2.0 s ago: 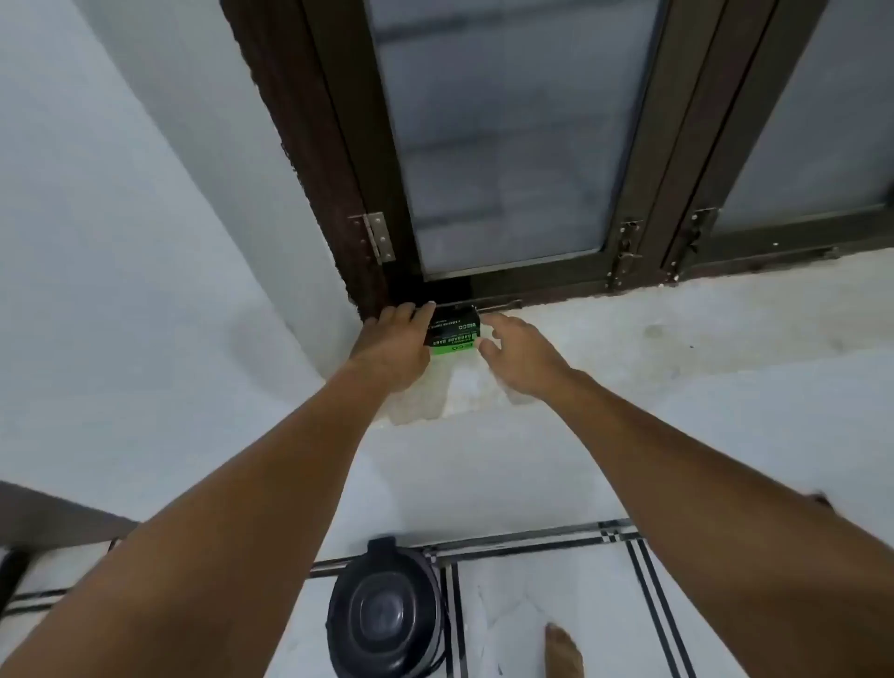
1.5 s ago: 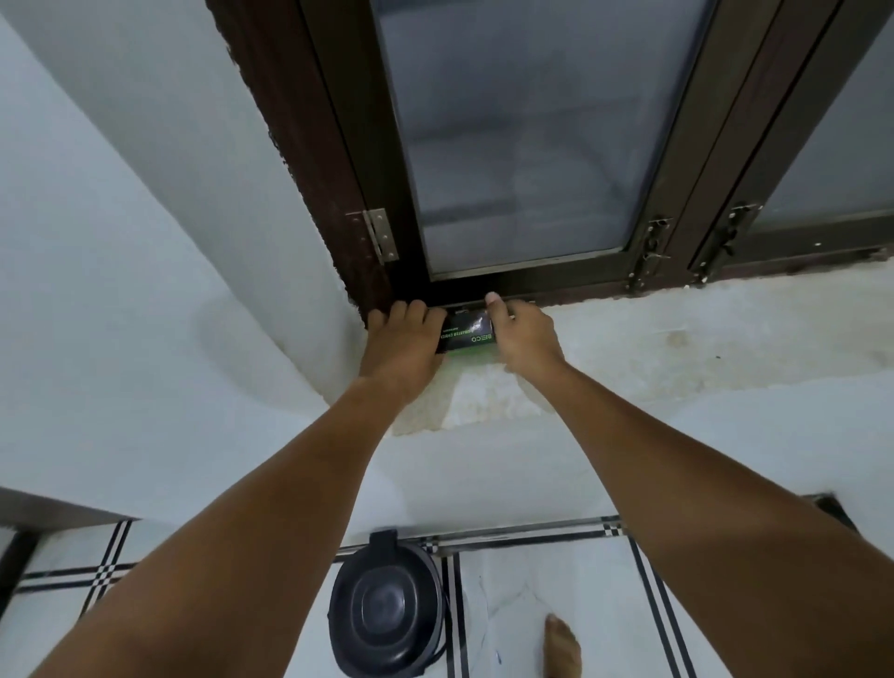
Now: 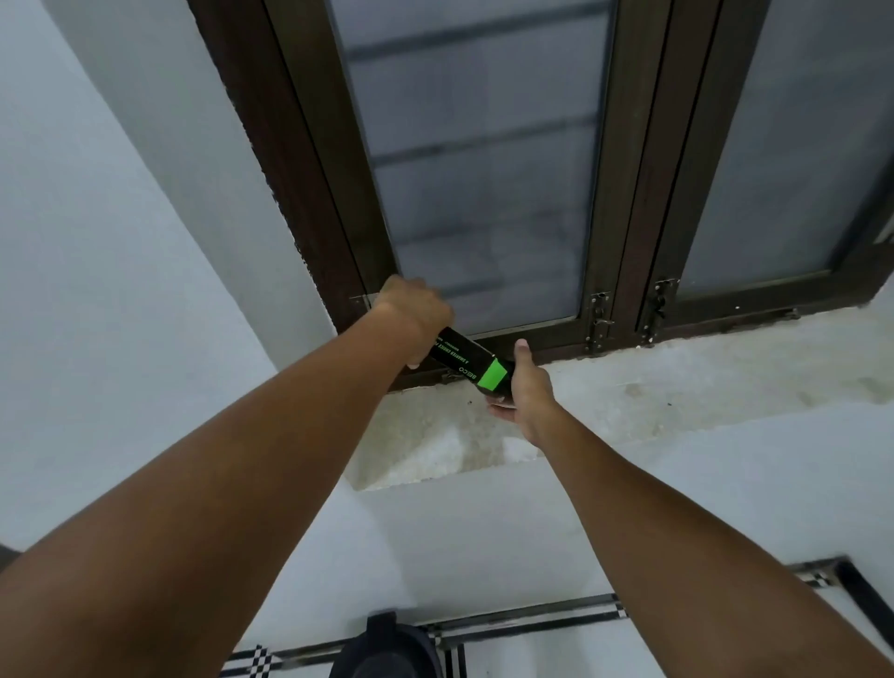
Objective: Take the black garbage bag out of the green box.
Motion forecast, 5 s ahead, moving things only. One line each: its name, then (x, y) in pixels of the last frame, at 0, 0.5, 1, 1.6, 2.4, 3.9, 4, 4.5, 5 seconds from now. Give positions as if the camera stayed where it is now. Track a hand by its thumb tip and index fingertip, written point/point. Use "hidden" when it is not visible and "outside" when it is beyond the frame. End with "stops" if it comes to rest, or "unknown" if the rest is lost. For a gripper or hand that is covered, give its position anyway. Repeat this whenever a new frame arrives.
green and black box: (464, 356) (442, 379) (445, 415) stops
roll of black garbage bags: (508, 383) (521, 374) (464, 355) (432, 389) (416, 403) (408, 403) (404, 403) (395, 404) (401, 397)
black garbage bag: hidden hidden hidden (466, 378) (457, 405) (457, 397) (458, 391) (451, 401) (453, 388)
left hand: (413, 353)/(436, 322) (416, 410)/(421, 364) (442, 343)/(461, 370) (460, 363)/(453, 370) (436, 386)/(431, 386) (439, 389)/(409, 369) (434, 386)/(400, 364) (409, 368)/(406, 366) (427, 364)/(400, 358)
right hand: (522, 343)/(503, 370) (540, 344)/(555, 366) (474, 345)/(495, 361) (488, 370)/(472, 373) (449, 410)/(459, 398) (480, 379)/(477, 365) (489, 376)/(481, 359) (432, 379)/(460, 385) (475, 371)/(479, 358)

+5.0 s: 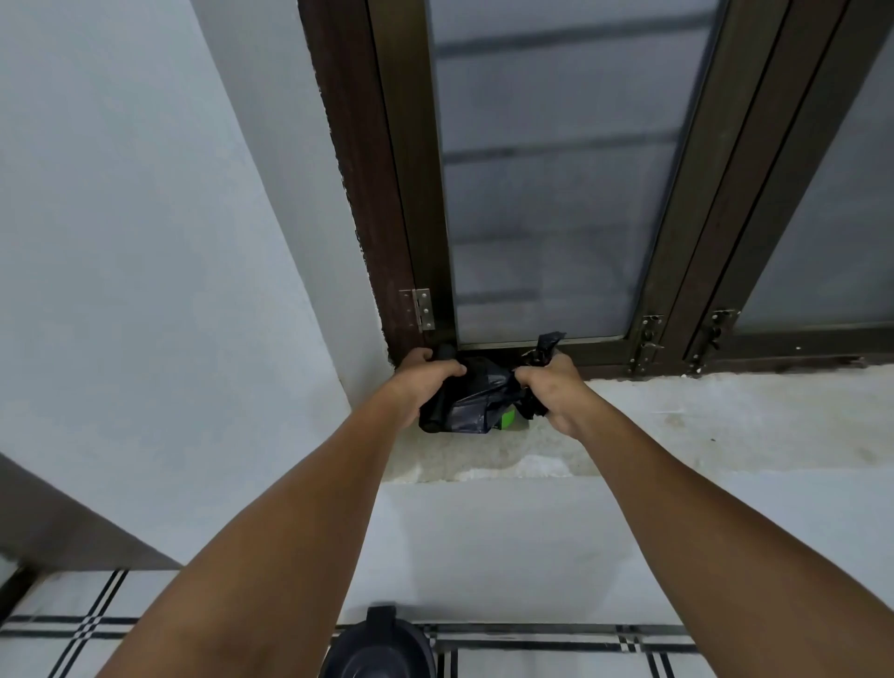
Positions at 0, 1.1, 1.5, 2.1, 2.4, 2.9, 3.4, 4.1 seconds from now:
roll of black garbage bags: (437, 396) (455, 410) (458, 399) (465, 401) (482, 392) (491, 388) (466, 374) (473, 383)
black garbage bag: (490, 393) (509, 395) (504, 396) (506, 395) (505, 386) (511, 370) (509, 383) (505, 383)
left hand: (468, 366)/(440, 357) (483, 375)/(462, 369) (465, 343)/(481, 367) (484, 338)/(488, 375) (475, 335)/(489, 364) (481, 331)/(497, 360) (484, 313)/(480, 338) (489, 321)/(503, 354)
right hand: (515, 379)/(519, 367) (510, 378)/(511, 379) (493, 357)/(496, 377) (501, 365)/(504, 375) (505, 357)/(500, 365) (519, 359)/(514, 364) (488, 358)/(490, 363) (498, 341)/(504, 353)

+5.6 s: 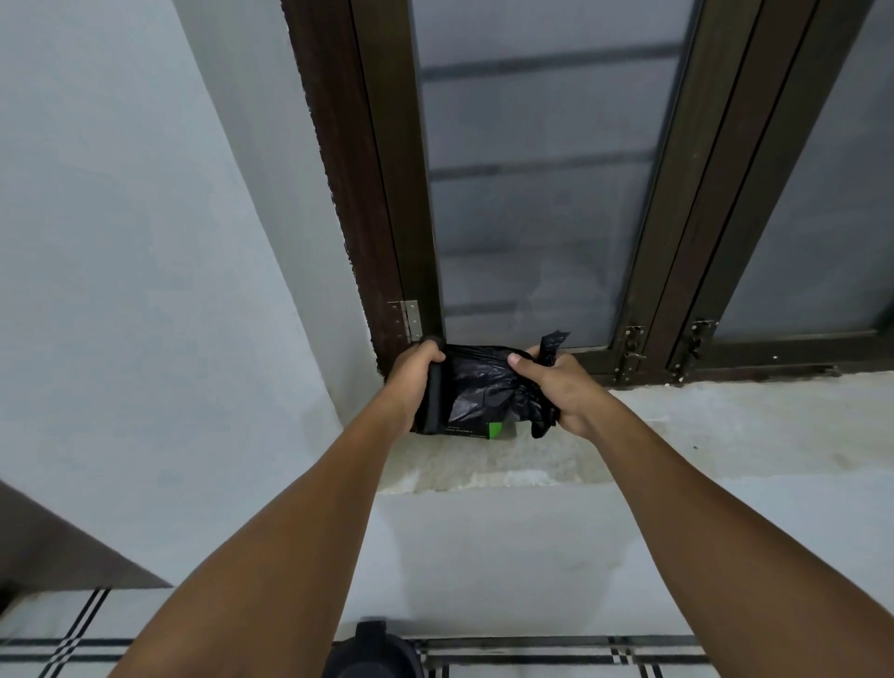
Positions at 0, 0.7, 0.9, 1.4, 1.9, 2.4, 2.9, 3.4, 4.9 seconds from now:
roll of black garbage bags: (433, 389) (440, 398) (442, 400) (447, 389) (451, 393) (466, 399) (439, 388) (463, 387) (479, 399)
black garbage bag: (496, 387) (502, 399) (499, 394) (502, 400) (500, 403) (491, 391) (498, 402) (499, 410) (557, 416)
left hand: (446, 355)/(451, 360) (464, 376)/(451, 348) (447, 373)/(448, 347) (480, 373)/(454, 330) (473, 339)/(481, 364) (464, 339)/(483, 364) (446, 325)/(439, 348) (452, 328)/(479, 353) (500, 375)/(493, 384)
right hand: (508, 358)/(509, 368) (496, 386)/(506, 387) (517, 384)/(517, 381) (509, 373)/(492, 382) (484, 369)/(485, 388) (493, 353)/(481, 365) (462, 380)/(489, 386) (485, 369)/(469, 380) (542, 402)/(544, 395)

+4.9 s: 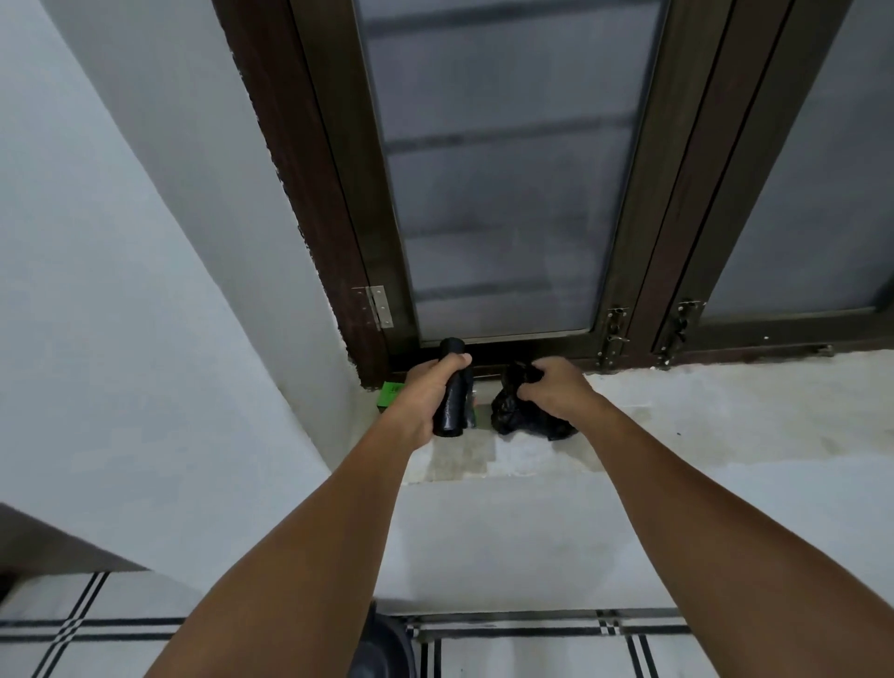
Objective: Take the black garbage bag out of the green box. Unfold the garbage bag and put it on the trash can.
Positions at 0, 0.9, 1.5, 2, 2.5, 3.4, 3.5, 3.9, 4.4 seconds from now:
green and black box: (393, 396) (393, 396) (435, 404) (455, 369) (446, 362) (438, 365) (437, 368) (436, 386) (440, 400)
roll of black garbage bags: (451, 389) (463, 378) (495, 379) (494, 357) hidden hidden hidden hidden hidden
black garbage bag: (525, 410) (570, 395) stops
left hand: (472, 363)/(466, 372) (454, 361)/(443, 366) (420, 423)/(419, 388) (457, 397)/(434, 367) (456, 389)/(430, 364) (448, 389)/(417, 358) (447, 392)/(405, 356) (442, 398)/(399, 374) (434, 387)/(397, 377)
right hand: (518, 390)/(522, 382) (473, 367)/(481, 365) (512, 364)/(509, 363) (497, 351)/(500, 347) (493, 349)/(503, 321) (481, 352)/(472, 345) (485, 362)/(475, 353) (482, 383)/(477, 370) (474, 394)/(477, 385)

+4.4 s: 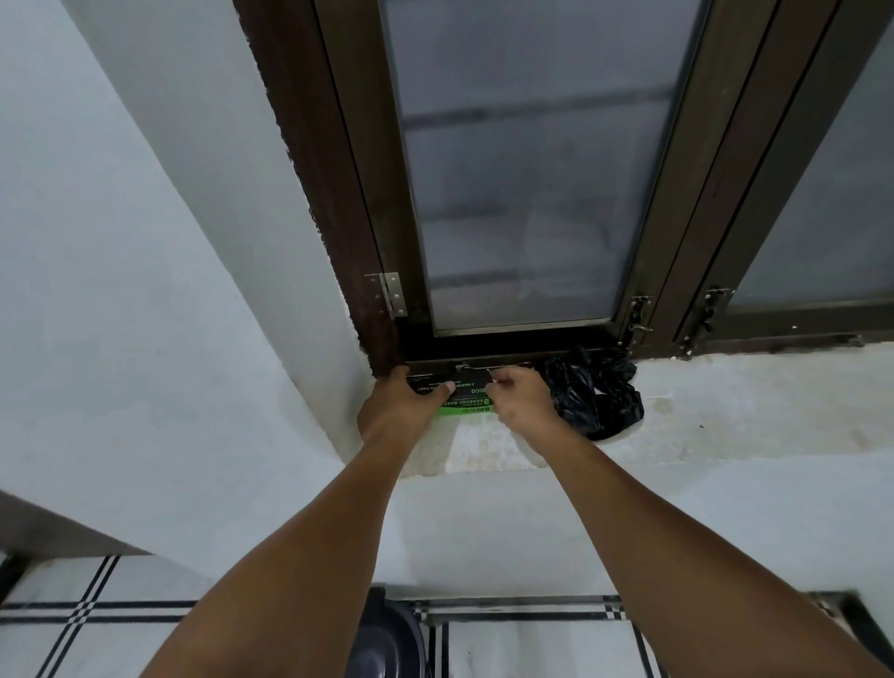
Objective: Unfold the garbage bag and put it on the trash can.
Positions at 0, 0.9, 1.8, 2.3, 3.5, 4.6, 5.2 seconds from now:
green and black box: (455, 391) (440, 404) stops
black garbage bag: (591, 394) (518, 409) outside outside outside outside outside
left hand: (450, 378)/(410, 367) (533, 421)/(518, 402) outside outside outside outside outside
right hand: (490, 385)/(492, 375) (529, 359)/(547, 382) outside outside outside outside outside

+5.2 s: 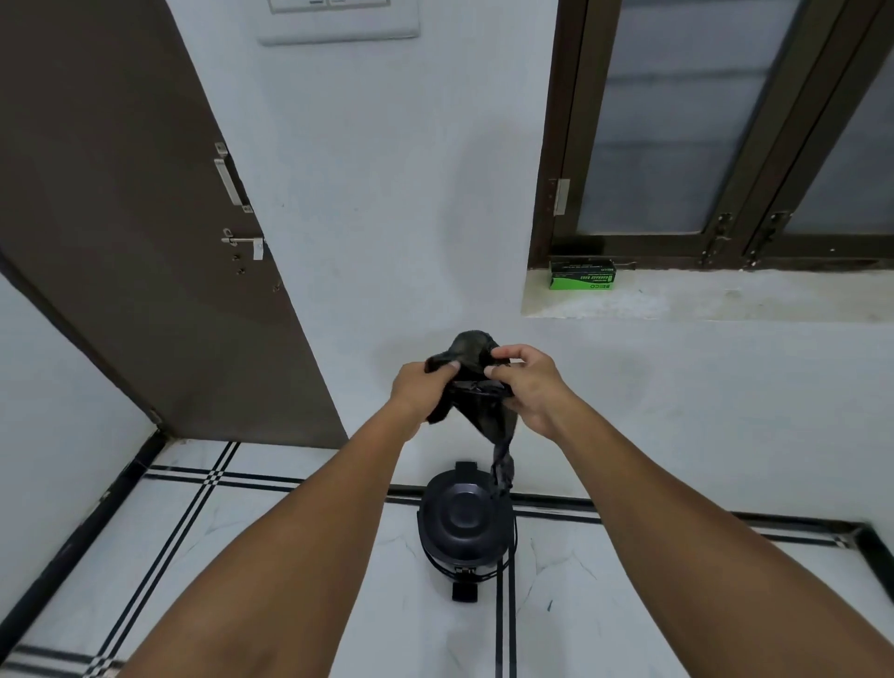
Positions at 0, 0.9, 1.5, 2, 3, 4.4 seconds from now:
black garbage bag: (478, 394) (490, 421) (475, 417) (473, 425) (463, 403) (450, 462)
left hand: (455, 364)/(454, 379) (416, 423)/(445, 426) (399, 418)/(398, 354) (381, 396)/(404, 396) (392, 405)/(382, 376) (420, 465)/(412, 444)
right hand: (486, 375)/(489, 358) (520, 374)/(553, 364) (553, 401)/(543, 405) (552, 433)/(534, 432) (544, 412)/(558, 366) (486, 463)/(507, 405)

